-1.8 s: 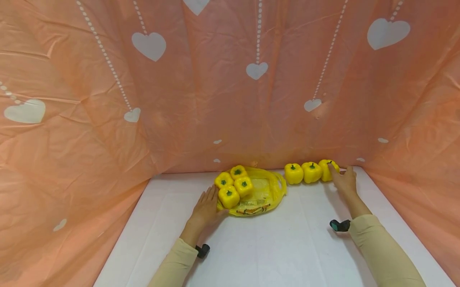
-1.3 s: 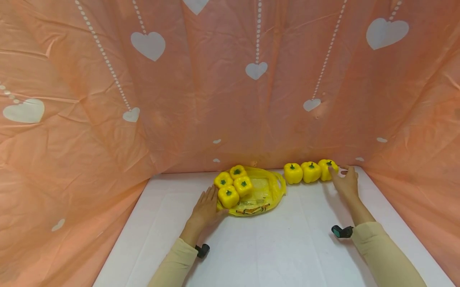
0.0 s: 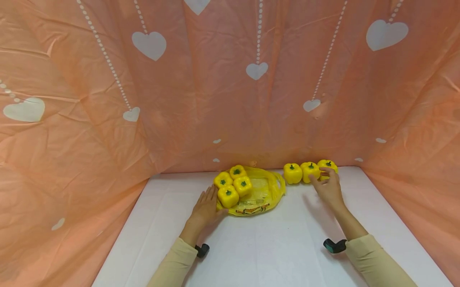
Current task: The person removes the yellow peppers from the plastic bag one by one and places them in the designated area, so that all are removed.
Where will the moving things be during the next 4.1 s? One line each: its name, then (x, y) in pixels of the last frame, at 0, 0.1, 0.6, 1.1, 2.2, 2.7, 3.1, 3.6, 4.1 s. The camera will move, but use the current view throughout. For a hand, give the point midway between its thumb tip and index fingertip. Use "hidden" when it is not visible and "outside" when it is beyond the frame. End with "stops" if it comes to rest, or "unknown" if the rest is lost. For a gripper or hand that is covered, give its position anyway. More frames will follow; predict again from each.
right hand: (313, 172) (310, 173) (295, 176) (280, 180) (257, 183) (249, 184) (246, 184) stops

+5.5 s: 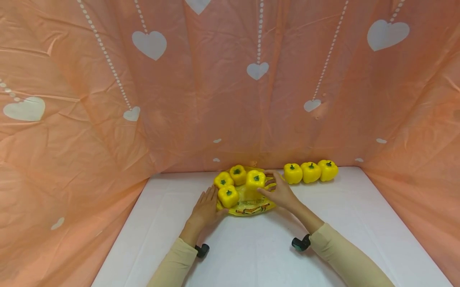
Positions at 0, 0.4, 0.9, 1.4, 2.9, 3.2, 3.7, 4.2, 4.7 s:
yellow bell pepper: (255, 180) (262, 179) (273, 179) (285, 180) (314, 183) (321, 182) (329, 182) (335, 182) (337, 184)
right hand: (258, 181) (264, 180) (275, 180) (287, 181) (318, 186) (325, 184) (333, 184) (339, 183) (342, 185)

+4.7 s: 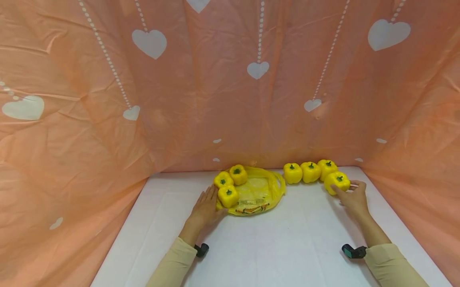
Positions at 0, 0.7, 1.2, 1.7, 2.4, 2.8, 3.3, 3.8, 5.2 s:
right hand: (341, 185) (342, 184) (340, 184) (342, 185) (340, 181) (329, 179) (314, 178) (300, 178) (264, 180)

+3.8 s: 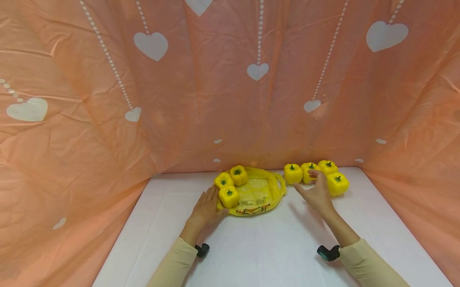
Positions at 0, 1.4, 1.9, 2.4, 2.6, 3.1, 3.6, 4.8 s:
right hand: (300, 178) (264, 181) (255, 178) (248, 177) (246, 177) (242, 175) stops

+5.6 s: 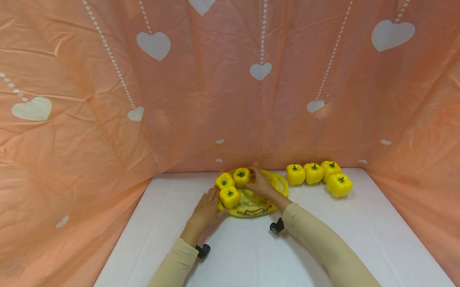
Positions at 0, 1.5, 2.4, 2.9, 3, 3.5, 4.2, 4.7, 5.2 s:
yellow bell pepper: (242, 177) (251, 174) (268, 173) (277, 171) (279, 172) (290, 170) (304, 173) (312, 180) (316, 184)
right hand: (243, 175) (254, 176) (268, 175) (278, 174) (281, 174) (292, 172) (306, 175) (313, 183) (317, 187)

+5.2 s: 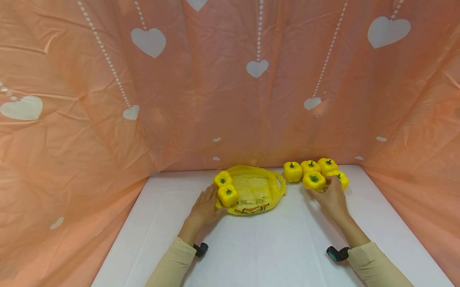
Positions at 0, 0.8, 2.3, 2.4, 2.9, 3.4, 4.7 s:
right hand: (314, 185) (315, 187) (317, 188) (317, 187) (315, 185) (304, 184) (264, 188)

